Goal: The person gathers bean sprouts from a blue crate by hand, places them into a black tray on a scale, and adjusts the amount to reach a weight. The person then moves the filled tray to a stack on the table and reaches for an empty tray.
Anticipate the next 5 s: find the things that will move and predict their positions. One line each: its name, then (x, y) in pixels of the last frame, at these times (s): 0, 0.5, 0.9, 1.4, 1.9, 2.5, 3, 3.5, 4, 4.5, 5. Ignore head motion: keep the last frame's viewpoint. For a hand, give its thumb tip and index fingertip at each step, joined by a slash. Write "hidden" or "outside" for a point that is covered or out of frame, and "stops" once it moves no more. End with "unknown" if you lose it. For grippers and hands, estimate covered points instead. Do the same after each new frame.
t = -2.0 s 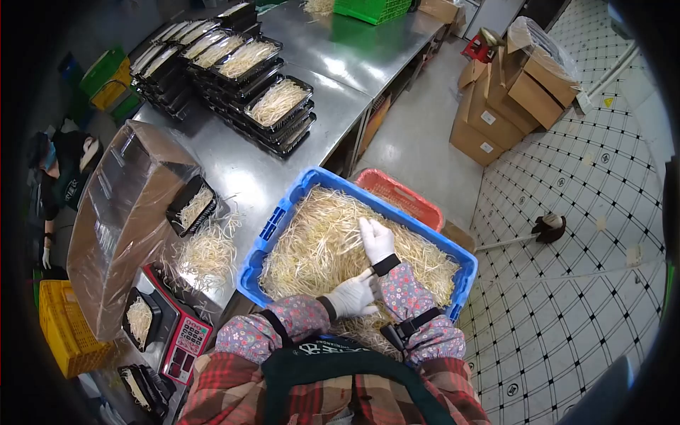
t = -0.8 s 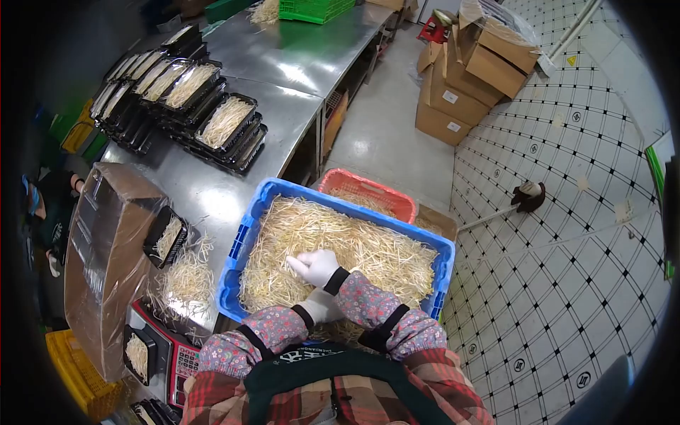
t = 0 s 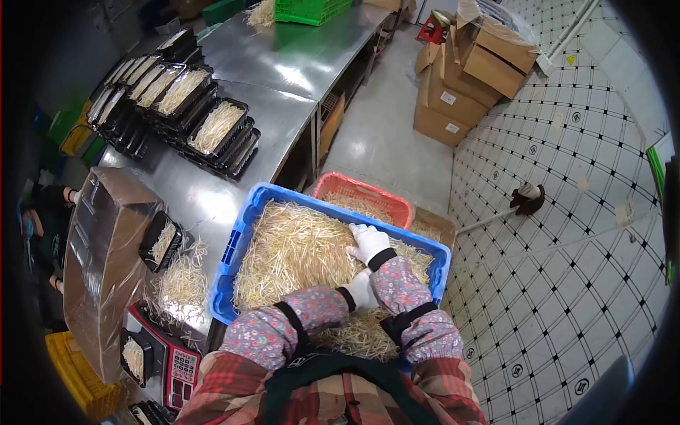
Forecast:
left hand: (392, 295)/(399, 287) (385, 296)/(390, 275) (387, 298)/(396, 274) (264, 289)/(258, 270) (330, 306)/(306, 284) (297, 291)/(289, 263) (311, 277)/(312, 263) (327, 254)/(326, 236) (313, 261)/(306, 231) (315, 291)/(319, 278) (305, 284)/(300, 255)
right hand: (349, 248)/(354, 226) (374, 229)/(381, 232) (407, 191)/(427, 175) (405, 277)/(413, 263) (325, 298)/(348, 275) (349, 268)/(366, 231) (271, 229)/(273, 204) (288, 201)/(297, 202) (332, 185)/(343, 171) (247, 262)/(256, 255) (337, 147)/(332, 154)

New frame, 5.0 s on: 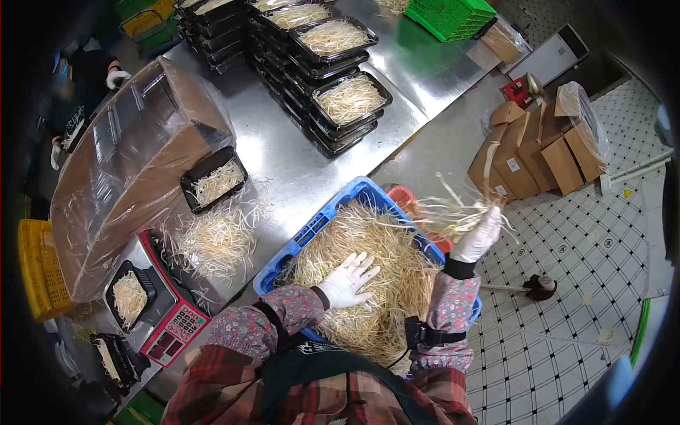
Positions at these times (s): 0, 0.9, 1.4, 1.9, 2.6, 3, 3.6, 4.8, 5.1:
handful of bean sprouts: hidden hidden hidden hidden hidden hidden hidden (414, 260) (517, 189)
left hand: (371, 295)/(378, 266) (337, 324)/(342, 306) (342, 324)/(352, 294) (322, 332)/(335, 309) (323, 297)/(331, 273) (312, 313)/(326, 289) (297, 281)/(305, 266) (300, 284)/(309, 272) (299, 283)/(308, 273)
right hand: (488, 208)/(476, 207) (301, 262)/(311, 257) (499, 238)/(497, 219) (414, 242)/(437, 225) (364, 292)/(397, 269) (335, 332)/(366, 301) (319, 318)/(332, 283) (427, 276)/(435, 259) (517, 211)/(527, 204)

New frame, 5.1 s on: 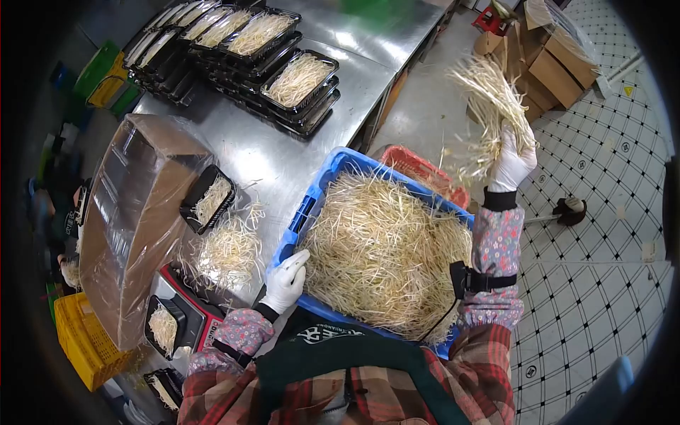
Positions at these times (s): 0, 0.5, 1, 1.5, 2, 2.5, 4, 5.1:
handful of bean sprouts: (492, 104) (390, 203) (401, 188) (475, 136) (426, 252) (421, 265) (407, 264) (431, 257)
left hand: (302, 269)/(307, 256) (304, 269)/(310, 257) (304, 270)/(309, 258) (303, 269)/(310, 259) (307, 270)/(312, 262) (305, 273)/(310, 264) (398, 282)/(385, 258) (417, 274)/(429, 239)
right hand: (501, 128)/(511, 117) (398, 208)/(410, 188) (411, 198)/(414, 188) (473, 152)/(487, 138) (417, 274)/(446, 235) (414, 285)/(432, 254) (400, 287)/(425, 261) (426, 277)/(448, 250)

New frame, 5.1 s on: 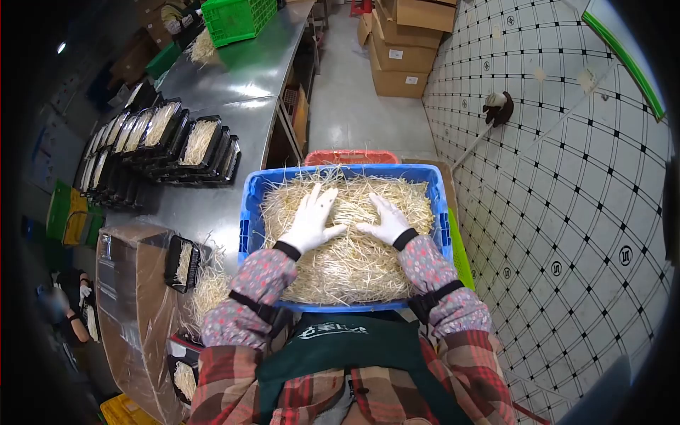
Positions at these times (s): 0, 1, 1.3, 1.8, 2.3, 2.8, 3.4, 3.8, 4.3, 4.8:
handful of bean sprouts: (351, 212) (351, 255) (353, 257) (350, 204) (334, 234) (388, 196) (322, 242) (321, 242) (316, 203) (172, 324)
left hand: (342, 231)/(335, 199) (332, 276)/(325, 260) (334, 278)/(328, 261) (317, 302)/(321, 272) (325, 259)/(313, 209) (311, 257)/(312, 246) (291, 275)/(278, 253) (284, 309)/(273, 295) (271, 359)/(262, 349) (200, 423)/(190, 419)
right hand: (359, 232)/(370, 201) (364, 259)/(355, 233) (365, 258)/(351, 235) (361, 217)/(351, 186) (356, 258)/(341, 206) (393, 202)/(393, 195) (335, 237)/(333, 214) (327, 249)/(325, 232) (321, 219)/(314, 208) (181, 330)/(171, 324)

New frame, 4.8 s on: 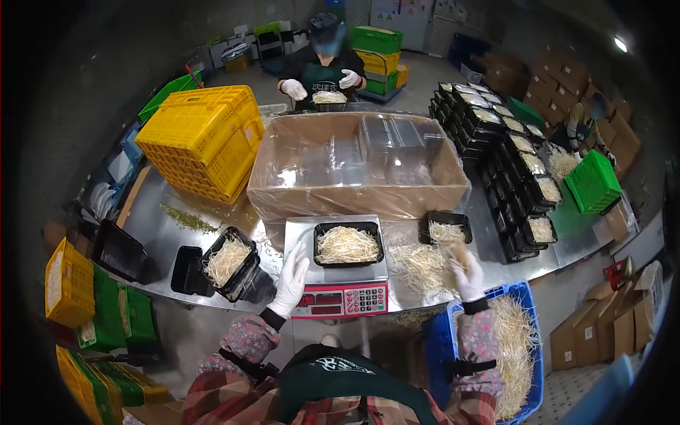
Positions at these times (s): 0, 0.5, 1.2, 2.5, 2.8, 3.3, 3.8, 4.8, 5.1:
black tray of bean sprouts: (347, 244) (347, 244) (347, 244) (347, 244) (347, 244) (347, 244) (309, 232) (333, 236) (333, 236)
handful of bean sprouts: (457, 255) (362, 234) (356, 244) hidden (360, 244) (341, 238) (321, 231) (340, 237) (340, 237)
left hand: (308, 263)/(304, 245) (333, 240)/(322, 217) (342, 246)/(340, 227) (349, 250)/(345, 231) (350, 250)/(345, 230) (353, 248)/(351, 229) (313, 236)/(311, 220) (333, 251)/(328, 231) (340, 248)/(335, 228)
right hand: (453, 265)/(454, 252) (333, 253)/(333, 229) (374, 241)/(376, 239) (350, 258)/(347, 231) (382, 244)/(379, 239) (359, 245)/(368, 221) (342, 264)/(343, 239) (346, 170)/(352, 145) (353, 172)/(356, 164)

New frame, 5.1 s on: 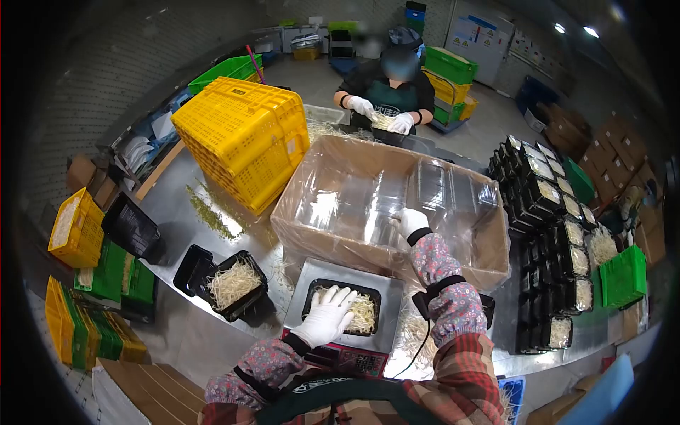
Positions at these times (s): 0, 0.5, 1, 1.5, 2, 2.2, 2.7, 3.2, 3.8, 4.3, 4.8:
black tray of bean sprouts: (343, 307) (343, 307) (343, 307) (349, 308) (351, 310) (350, 308) (346, 305) (346, 305) (351, 308) (461, 320) (572, 332)
black tray of bean sprouts: (235, 283) (235, 283) (235, 283) (235, 283) (235, 283) (235, 283) (235, 283) (235, 283) (235, 283) (234, 277) (324, 284)
clear plastic lid: (385, 218) (442, 250) (352, 304) (350, 303) (351, 307) (350, 305) (346, 304) (346, 304) (351, 307) (462, 319) (572, 331)
handful of bean sprouts: (358, 310) (358, 310) (358, 310) (349, 308) (351, 310) (350, 308) (337, 306) (344, 307) (351, 308) (461, 320) (573, 332)
left hand: (351, 316)/(353, 293) (332, 296)/(329, 271) (327, 284)/(326, 275) (323, 284)/(324, 278) (318, 307)/(316, 300) (316, 318)/(313, 317) (323, 320)/(331, 335) (337, 318)/(356, 330) (311, 331)/(312, 330) (236, 297)/(230, 288) (310, 310)/(314, 306)
right hand: (393, 226)/(398, 217) (452, 253)/(458, 233) (386, 293)/(392, 287) (378, 288)/(380, 290) (381, 318)/(388, 317) (379, 325)/(384, 322) (357, 319)/(358, 296) (318, 296)/(326, 267) (360, 289)/(365, 275) (481, 331)/(480, 328) (571, 338)/(565, 344)

